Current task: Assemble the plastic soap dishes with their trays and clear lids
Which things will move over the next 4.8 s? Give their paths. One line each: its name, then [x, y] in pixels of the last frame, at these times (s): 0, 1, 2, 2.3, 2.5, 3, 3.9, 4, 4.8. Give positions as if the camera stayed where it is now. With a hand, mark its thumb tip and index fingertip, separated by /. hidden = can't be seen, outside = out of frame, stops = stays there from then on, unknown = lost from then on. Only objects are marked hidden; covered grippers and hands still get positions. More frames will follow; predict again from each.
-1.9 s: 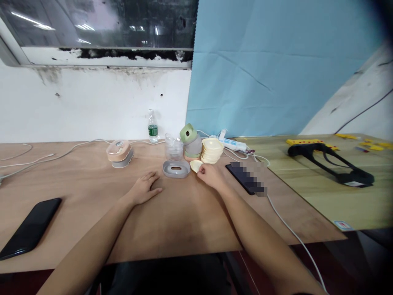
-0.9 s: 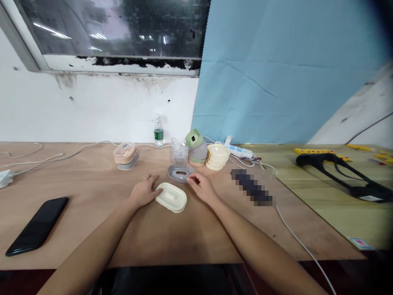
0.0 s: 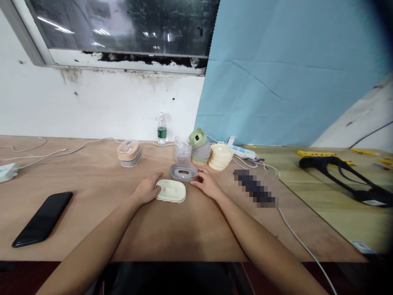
gray slotted soap tray: [184, 172] [172, 184] [171, 189] [172, 189] [172, 188] [173, 187] [173, 189] [173, 188] [174, 186]
clear soap dish lid: [181, 145] [181, 145] [181, 145] [181, 145] [181, 144] [181, 154] [174, 184] stops
left hand: [157, 187]/[163, 174] [161, 179]/[161, 169] [160, 183]/[161, 177] [161, 183]/[162, 178] [161, 184]/[163, 179] [161, 184]/[162, 178] [162, 181]/[161, 177] [162, 184]/[161, 179] [168, 198]/[170, 175]
right hand: [191, 182]/[193, 177] [186, 183]/[185, 173] [190, 156]/[189, 152] [182, 143]/[183, 140] [183, 143]/[182, 143] [190, 159]/[194, 158] [184, 178]/[191, 188] [184, 178]/[191, 187] [187, 174]/[185, 177]

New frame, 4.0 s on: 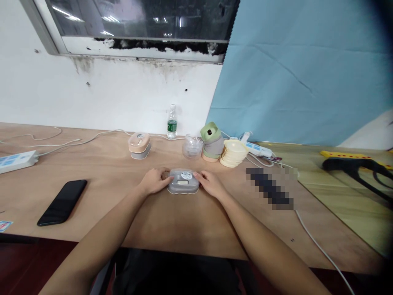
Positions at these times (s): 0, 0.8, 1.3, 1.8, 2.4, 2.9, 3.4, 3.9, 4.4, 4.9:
gray slotted soap tray: [183, 183] [184, 180] [159, 160] [155, 154] stops
clear soap dish lid: [184, 179] [185, 176] [159, 156] [155, 151] stops
cream soap dish base: [235, 147] [235, 147] [235, 147] [235, 147] [235, 147] [236, 145] [237, 144] [242, 140] [193, 155] [182, 181]
left hand: [172, 177]/[171, 172] [178, 192]/[180, 169] [161, 166]/[152, 154] [156, 160]/[152, 154] [163, 168]/[162, 164] [164, 171]/[164, 165] [165, 172]/[165, 166] [165, 173]/[166, 167] [171, 171]/[165, 155] [176, 178]/[175, 173]
right hand: [195, 173]/[201, 183] [197, 169]/[194, 172] [192, 177]/[192, 171] [191, 178]/[191, 174] [239, 158]/[242, 152] [239, 156]/[245, 148] [240, 156]/[239, 152] [242, 155]/[244, 153] [206, 170]/[205, 165] [193, 171]/[200, 180]

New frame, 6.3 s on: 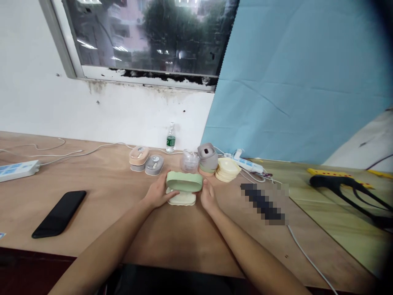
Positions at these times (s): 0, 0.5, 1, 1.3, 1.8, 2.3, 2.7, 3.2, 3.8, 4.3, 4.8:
green slotted soap tray: [184, 181] [183, 188] [181, 193] stops
clear soap dish lid: [190, 157] [190, 157] [190, 157] [190, 157] [190, 157] [189, 159] [186, 161] [181, 183] [181, 189] stops
left hand: [176, 191]/[170, 171] [174, 186]/[173, 177] [170, 188]/[167, 193] [170, 187]/[170, 187] [171, 187]/[170, 188] [171, 187]/[168, 190] [171, 186]/[170, 182] [170, 184]/[169, 171] [170, 183]/[171, 182] [169, 181]/[170, 185] [175, 203]/[174, 178]
right hand: [205, 180]/[195, 186] [197, 181]/[197, 197] [191, 186]/[199, 199] [189, 186]/[198, 196] [193, 157]/[191, 152] [192, 154]/[189, 153] [192, 170]/[196, 167] [195, 180]/[192, 178] [190, 186]/[188, 181] [189, 183]/[186, 183] [192, 181]/[189, 183]

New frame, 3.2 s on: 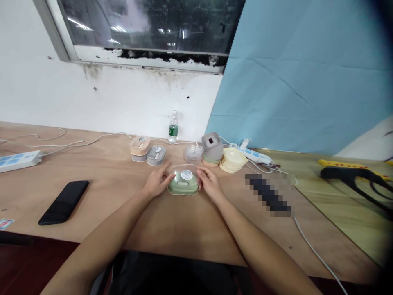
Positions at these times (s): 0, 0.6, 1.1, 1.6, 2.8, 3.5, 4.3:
green slotted soap tray: [183, 184] [184, 184] [182, 183] [184, 182] [158, 152] stops
clear soap dish lid: [184, 175] [184, 180] [183, 179] [184, 178] [158, 148] stops
left hand: [173, 175]/[171, 162] [172, 174]/[174, 173] [172, 172]/[172, 176] [177, 194]/[176, 169] [164, 159]/[149, 147] [169, 167]/[162, 153] [181, 185]/[181, 177]
right hand: [198, 171]/[195, 169] [193, 177]/[191, 172] [192, 175]/[188, 174] [195, 172]/[192, 174] [193, 176]/[193, 177] [207, 168]/[205, 169] unknown

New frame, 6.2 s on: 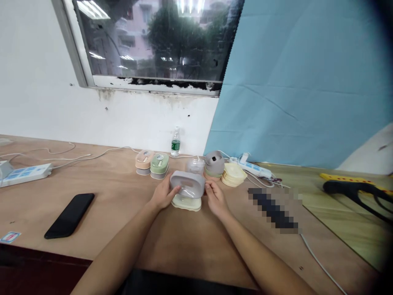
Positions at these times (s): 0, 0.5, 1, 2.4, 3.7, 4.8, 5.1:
gray slotted soap tray: [187, 184] [188, 190] [187, 194] [187, 195] [187, 198] [187, 194] [187, 193]
clear soap dish lid: [195, 165] [195, 165] [195, 165] [194, 165] [187, 194] [187, 190] [187, 188]
left hand: [179, 186]/[175, 172] [178, 186]/[178, 179] [180, 188]/[177, 190] [178, 191]/[177, 187] [180, 188]/[176, 186] [179, 186]/[177, 188] [178, 187]/[174, 179]
right hand: [206, 184]/[202, 187] [205, 187]/[201, 182] [201, 189]/[196, 189] [198, 164]/[196, 163] [197, 190]/[201, 203] [192, 200]/[196, 181] [193, 202]/[196, 180]

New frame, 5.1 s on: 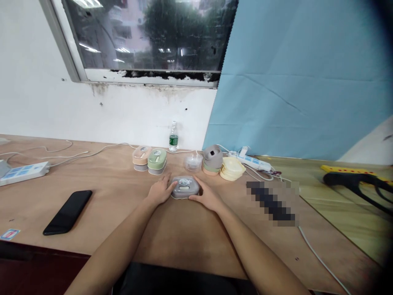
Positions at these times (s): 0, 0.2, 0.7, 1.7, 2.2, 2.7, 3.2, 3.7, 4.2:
gray slotted soap tray: [185, 188] [186, 186] [186, 188] [184, 184] [171, 165] [141, 150] stops
clear soap dish lid: [185, 184] [186, 182] [186, 184] [184, 180] [171, 161] [141, 146] stops
left hand: [176, 182]/[172, 174] [182, 195]/[177, 175] [181, 200]/[175, 175] [181, 195]/[176, 170] [170, 177]/[159, 156] [148, 155]/[131, 144] [145, 152]/[125, 144] [171, 186]/[172, 175] [174, 194]/[175, 188]
right hand: [191, 197]/[194, 175] [192, 195]/[196, 174] [193, 198]/[196, 175] [193, 193]/[196, 173] [196, 185]/[207, 166] [197, 184]/[200, 171] [196, 185]/[198, 173] [199, 182]/[200, 172] [234, 171]/[244, 166]

